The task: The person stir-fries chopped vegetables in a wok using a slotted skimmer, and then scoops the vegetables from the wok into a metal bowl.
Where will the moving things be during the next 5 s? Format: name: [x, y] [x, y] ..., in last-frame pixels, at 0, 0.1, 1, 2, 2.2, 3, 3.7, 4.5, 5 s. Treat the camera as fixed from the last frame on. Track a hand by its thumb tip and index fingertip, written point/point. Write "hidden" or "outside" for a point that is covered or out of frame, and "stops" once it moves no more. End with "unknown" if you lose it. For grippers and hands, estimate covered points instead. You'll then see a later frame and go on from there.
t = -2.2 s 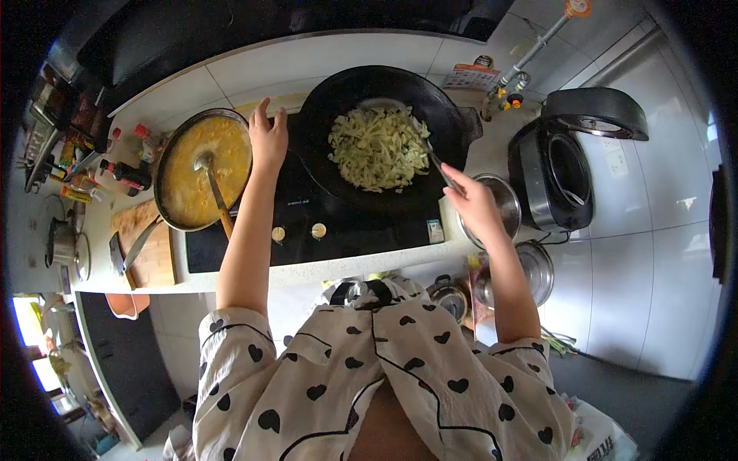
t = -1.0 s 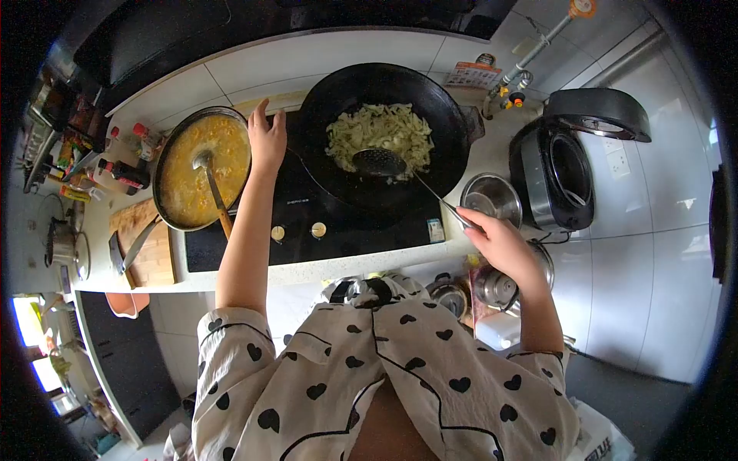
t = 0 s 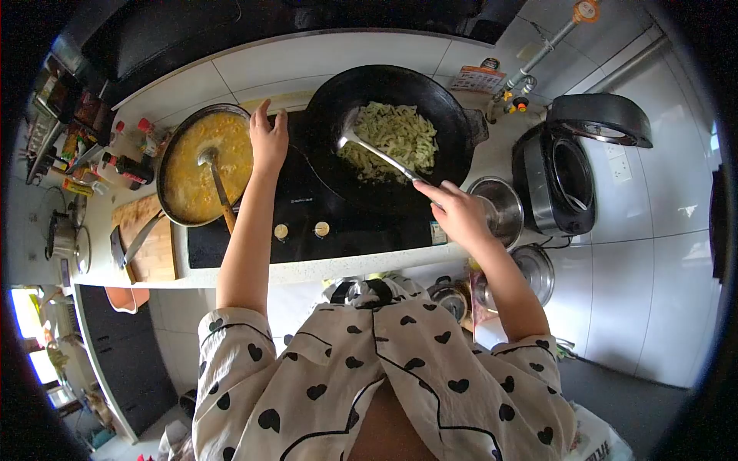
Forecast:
metal slotted skimmer: [383, 157] [390, 160] [433, 140] [437, 168] [427, 162] [394, 133] [420, 132] [426, 178] [416, 141]
right hand: [435, 206]/[420, 182] [447, 206]/[430, 184] [447, 187]/[447, 163] [475, 235]/[469, 203] [459, 223]/[456, 195] [431, 191]/[423, 161] [447, 184]/[445, 156] [476, 244]/[467, 215] [444, 200]/[444, 175]

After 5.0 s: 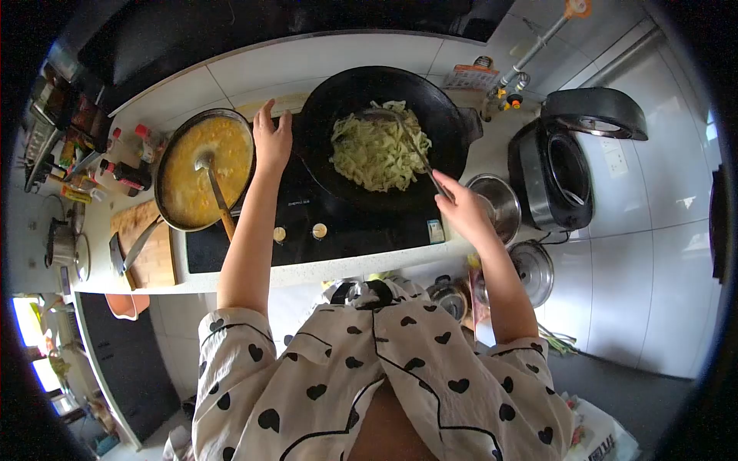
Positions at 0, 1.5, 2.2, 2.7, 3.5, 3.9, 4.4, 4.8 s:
metal slotted skimmer: [411, 141] [430, 134] [395, 134] [444, 175] [415, 156] [432, 167] [433, 161] [438, 164]
right hand: [441, 198]/[440, 173] [462, 198]/[461, 173] [422, 185]/[419, 160] [506, 243]/[496, 211] [448, 210]/[447, 183] [479, 223]/[475, 200] [472, 224]/[469, 201] [484, 224]/[479, 199]

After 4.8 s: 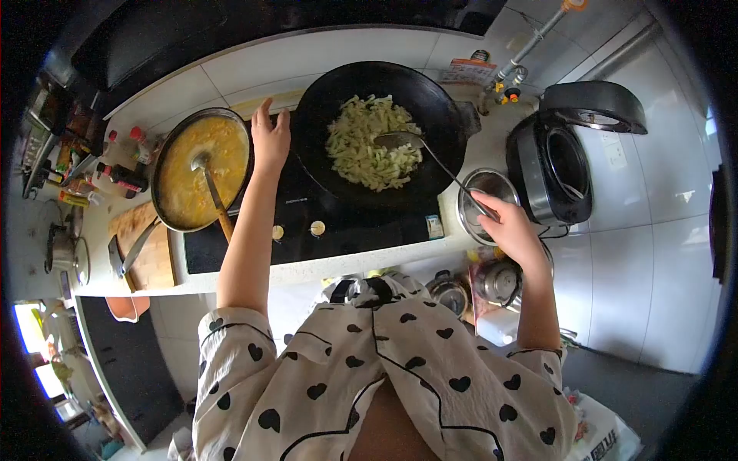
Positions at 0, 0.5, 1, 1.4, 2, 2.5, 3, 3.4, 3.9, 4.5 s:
metal slotted skimmer: [436, 159] [437, 157] [418, 171] [394, 175] [377, 130] [411, 110] [421, 161] [422, 167] [413, 140] [424, 130]
right hand: [483, 220]/[478, 194] [490, 223]/[485, 197] [476, 225]/[469, 202] [443, 223]/[437, 201] [426, 189]/[415, 164] [433, 165]/[431, 141] [488, 226]/[474, 199] [475, 222]/[466, 198] [460, 204]/[451, 179] [470, 198]/[465, 169]

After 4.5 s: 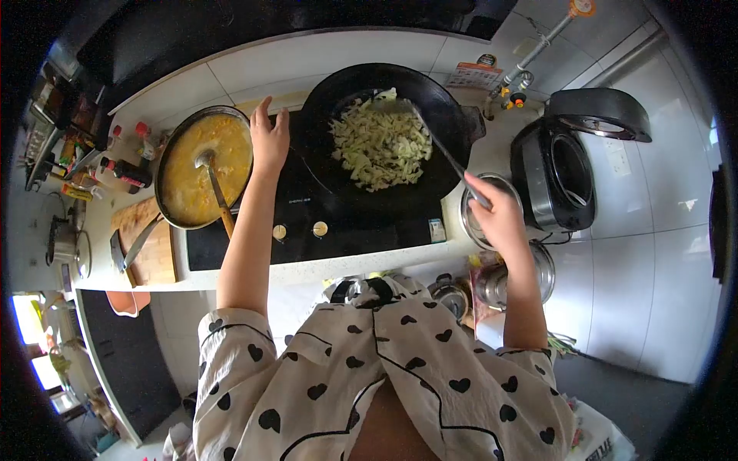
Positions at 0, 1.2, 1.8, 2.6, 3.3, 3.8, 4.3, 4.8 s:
metal slotted skimmer: [429, 134] [430, 119] [441, 171] [427, 135] [422, 158] [391, 172] [398, 125] [417, 160]
right hand: [473, 203]/[469, 174] [451, 170]/[451, 149] [497, 237]/[487, 209] [472, 206]/[466, 177] [466, 219]/[458, 193] [439, 225]/[431, 198] [432, 186]/[426, 158] [486, 225]/[469, 196]

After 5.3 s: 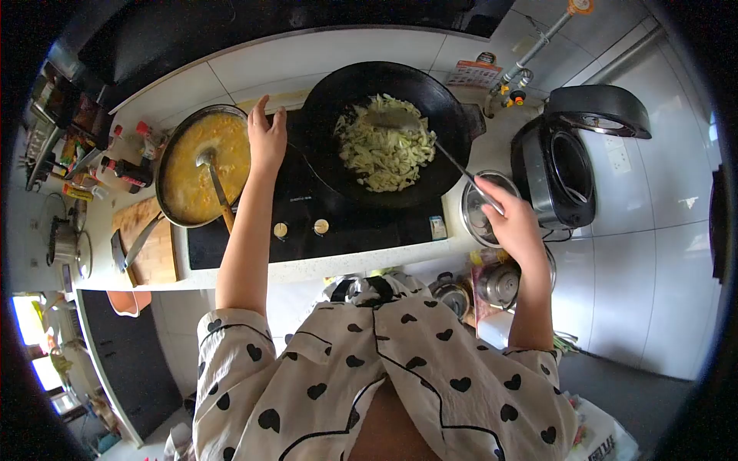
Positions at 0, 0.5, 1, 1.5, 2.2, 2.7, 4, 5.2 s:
metal slotted skimmer: [437, 145] [438, 153] [449, 163] [443, 172] [469, 154] [451, 124] [427, 119] [425, 134]
right hand: [485, 206]/[478, 177] [496, 225]/[484, 195] [523, 225]/[512, 195] [509, 224]/[497, 200] [549, 204]/[528, 181] [518, 179]/[505, 150] [456, 177]/[458, 154] [466, 197]/[464, 170]

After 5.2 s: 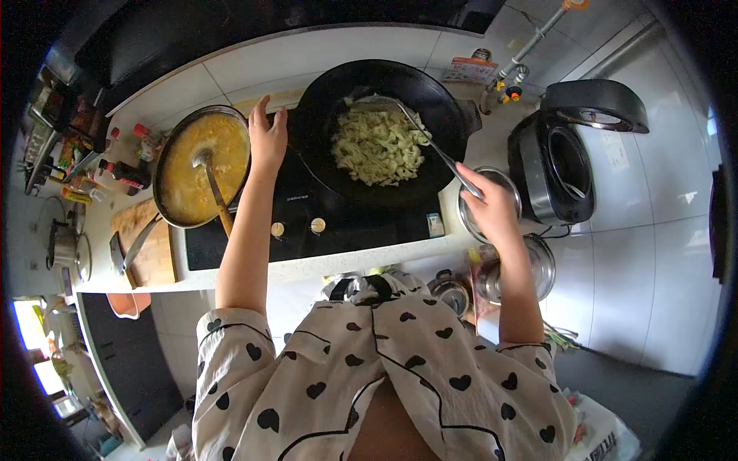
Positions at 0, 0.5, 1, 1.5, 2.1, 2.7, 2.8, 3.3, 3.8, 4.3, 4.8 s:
metal slotted skimmer: [420, 130] [430, 166] [410, 143] [416, 153] [418, 150] [418, 149] [425, 154] stops
left hand: [283, 109]/[268, 97] [281, 110]/[267, 98] [290, 108]/[275, 96] [290, 106]/[274, 93] [292, 113]/[277, 99] [338, 168]/[336, 160] [345, 171]/[333, 172] [403, 187]/[409, 159] [373, 150]/[375, 130] [405, 170]/[394, 144] [414, 194]/[403, 168]
right hand: [462, 194]/[459, 167] [489, 229]/[484, 201] [451, 205]/[448, 176] [464, 210]/[457, 185] [466, 213]/[465, 185] [444, 185]/[452, 171] [415, 178]/[429, 175] [439, 129]/[408, 123] [424, 147]/[430, 126] [439, 157]/[433, 143] [433, 183]/[412, 167]

